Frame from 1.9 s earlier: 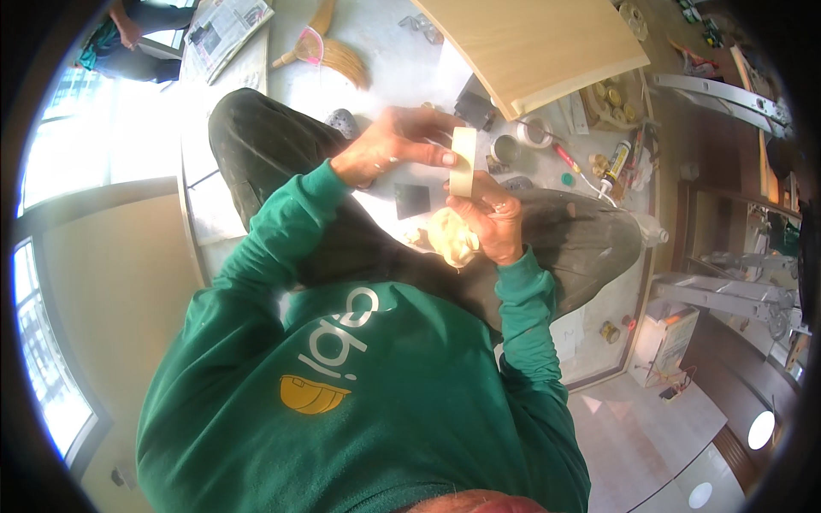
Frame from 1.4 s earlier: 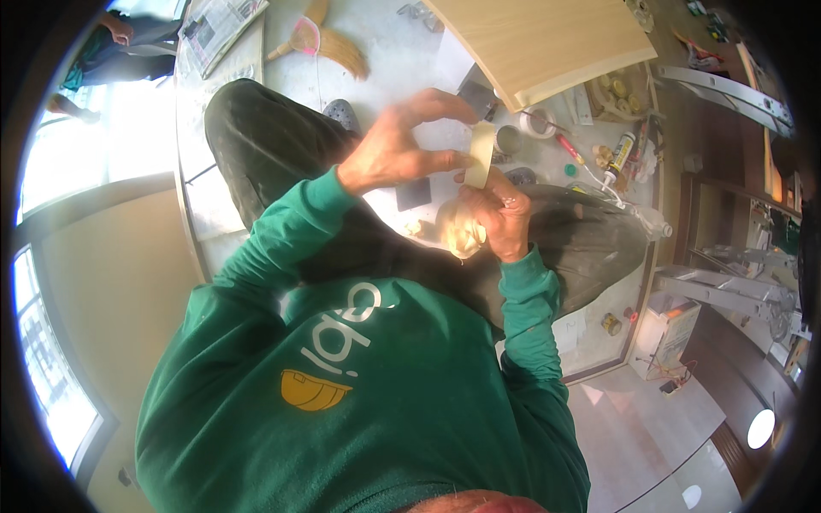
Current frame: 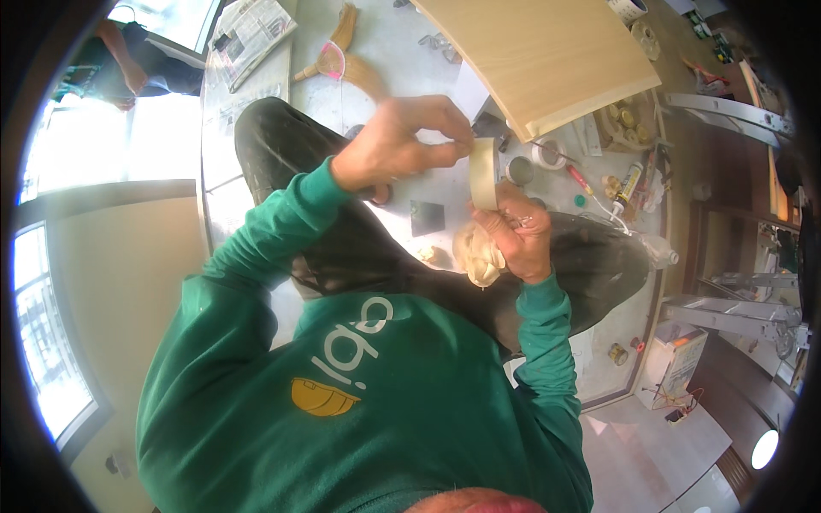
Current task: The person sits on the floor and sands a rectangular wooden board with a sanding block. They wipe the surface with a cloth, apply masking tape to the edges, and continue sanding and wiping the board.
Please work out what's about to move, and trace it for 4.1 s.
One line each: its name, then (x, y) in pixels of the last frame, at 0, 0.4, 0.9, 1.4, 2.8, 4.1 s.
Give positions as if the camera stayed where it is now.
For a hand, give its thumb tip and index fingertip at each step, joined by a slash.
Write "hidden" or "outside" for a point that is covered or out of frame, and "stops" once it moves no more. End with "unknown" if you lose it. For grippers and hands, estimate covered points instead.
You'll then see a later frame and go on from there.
roll of masking tape: (484, 173) (508, 163) (481, 166) (471, 178) (484, 173) (415, 176)
crumpled wad of tape and cloth: (480, 254) (480, 244) (466, 243) (457, 255) (462, 248) (411, 245)
left hand: (451, 154)/(463, 146) (458, 181)/(466, 159) (452, 182)/(465, 152) (441, 192)/(444, 174) (452, 173)/(459, 160) (401, 155)/(401, 159)
right hand: (475, 213)/(473, 205) (485, 201)/(483, 187) (470, 209)/(468, 194) (458, 219)/(455, 204) (470, 200)/(476, 194) (415, 189)/(412, 179)

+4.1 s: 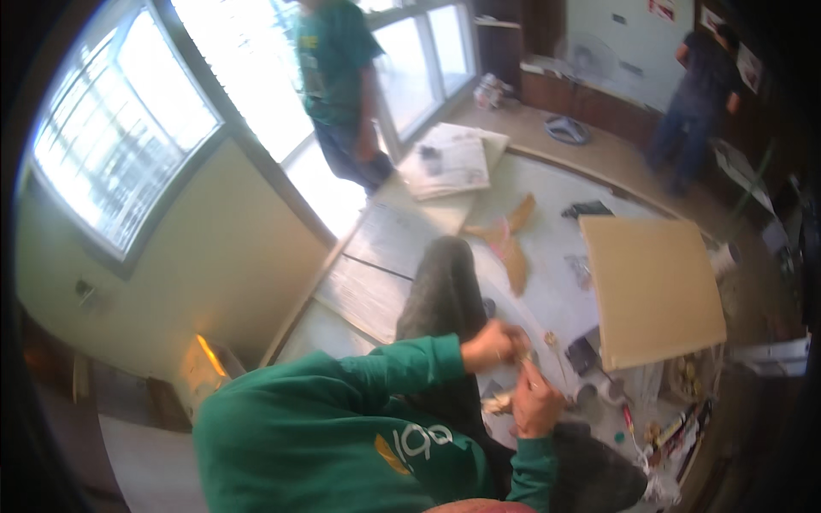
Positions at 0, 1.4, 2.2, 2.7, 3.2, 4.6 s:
roll of masking tape: (527, 360) (573, 371) (571, 359) (578, 342) (578, 334) (574, 333)
crumpled wad of tape and cloth: (498, 404) (538, 412) (549, 404) (550, 403) (563, 384) (633, 329)
left hand: (526, 341)/(524, 345) (547, 348)/(551, 340) (572, 337)/(574, 334) (581, 310)/(586, 307) (593, 291)/(598, 287) (582, 346)/(587, 328)
right hand: (524, 368)/(526, 361) (563, 382)/(574, 368) (569, 363)/(570, 369) (568, 360)/(588, 337) (571, 347)/(589, 328) (637, 284)/(634, 286)

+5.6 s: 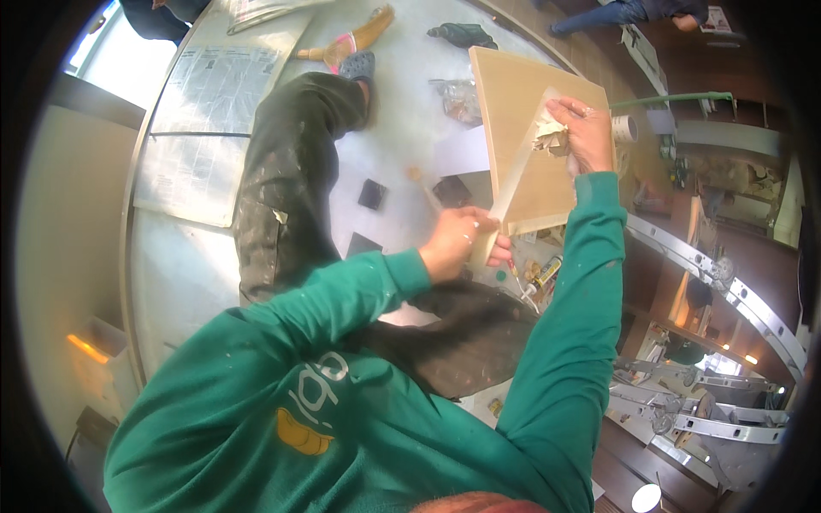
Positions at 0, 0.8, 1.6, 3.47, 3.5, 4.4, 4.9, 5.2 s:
roll of masking tape: (482, 246) (507, 183) (512, 183) (522, 187) (522, 186) (521, 181) (518, 176) (519, 172)
crumpled wad of tape and cloth: (552, 132) (503, 82) (503, 78) (504, 80) (504, 80) (509, 75) (536, 219) (509, 224)
left hand: (495, 221)/(495, 219) (501, 151)/(506, 157) (503, 149)/(513, 157) (509, 154)/(519, 167) (509, 154)/(519, 166) (505, 149)/(517, 161) (508, 150)/(518, 157) (498, 137)/(497, 141)
right hand: (546, 101)/(547, 98) (487, 60)/(493, 63) (483, 60)/(491, 62) (483, 62)/(493, 66) (483, 62)/(493, 66) (492, 52)/(498, 58) (533, 172)/(532, 171) (514, 186)/(511, 185)

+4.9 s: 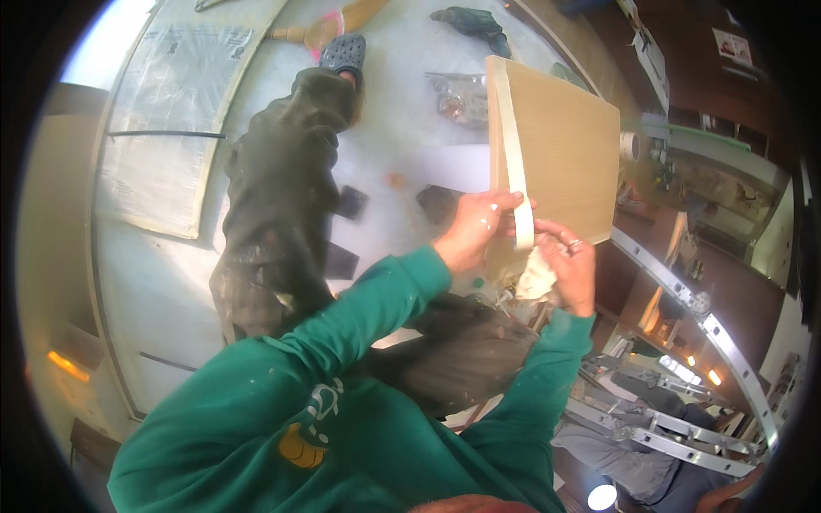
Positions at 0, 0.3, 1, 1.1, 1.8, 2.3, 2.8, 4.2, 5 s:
roll of masking tape: (523, 224) (525, 218) (524, 211) (521, 210) (549, 208) (537, 217) stops
crumpled wad of tape and cloth: (535, 277) (505, 273) (503, 257) (500, 256) (518, 262) (506, 268) (503, 266) (503, 259) (513, 261)
left hand: (518, 195)/(526, 199) (508, 175)/(503, 172) (489, 57)/(483, 55) (486, 54)/(483, 52) (515, 95)/(494, 107) (508, 104)/(487, 115) (510, 106)/(487, 117) (502, 86)/(480, 85) (476, 208)/(477, 155)
right hand: (542, 228)/(539, 220) (517, 235)/(513, 230) (525, 223)/(520, 216) (523, 225)/(518, 220) (548, 229)/(548, 219) (534, 234)/(538, 225) (530, 234)/(533, 227) (533, 230)/(534, 222) (539, 226)/(534, 219)

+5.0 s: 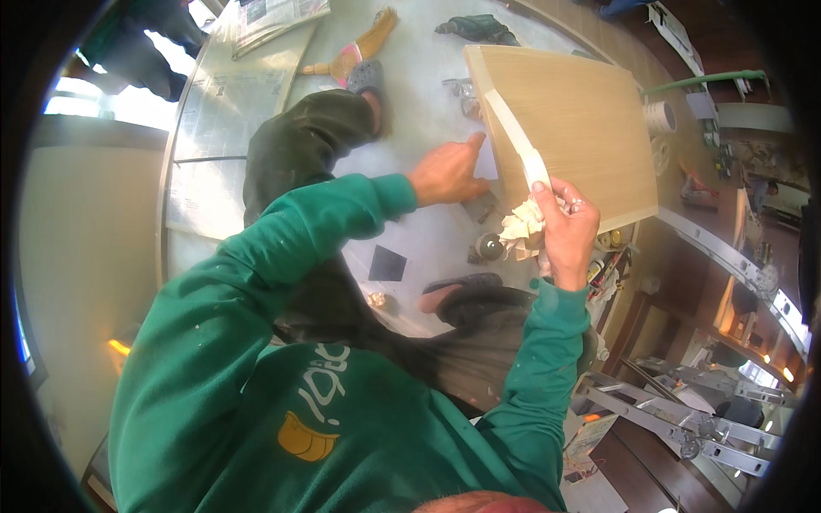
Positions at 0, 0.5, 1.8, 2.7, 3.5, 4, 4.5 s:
roll of masking tape: (536, 173) (546, 170) (531, 199) (530, 198) (530, 200) (529, 200) hidden
crumpled wad of tape and cloth: (522, 226) (541, 232) (522, 253) (521, 252) (520, 256) (518, 251) hidden
left hand: (484, 183)/(478, 135) (505, 178)/(507, 105) (485, 190)/(502, 127) (479, 189)/(498, 133) (490, 192)/(499, 129) stops
right hand: (538, 182)/(537, 179) (561, 178)/(559, 173) (540, 213)/(536, 208) stops

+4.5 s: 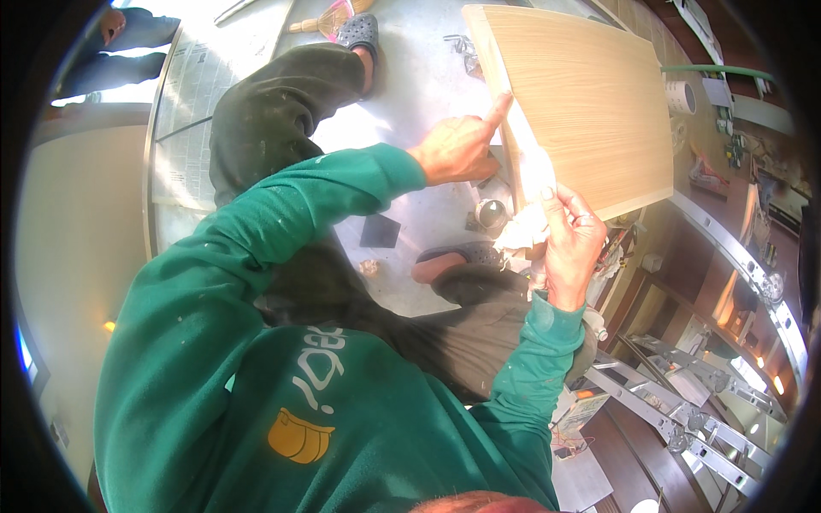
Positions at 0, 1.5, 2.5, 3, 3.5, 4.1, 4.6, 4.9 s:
left hand: (488, 160)/(502, 90) (473, 123)/(492, 62) (456, 88)/(481, 37) (456, 104)/(476, 46) (469, 158)/(510, 101) (472, 165)/(509, 103) stops

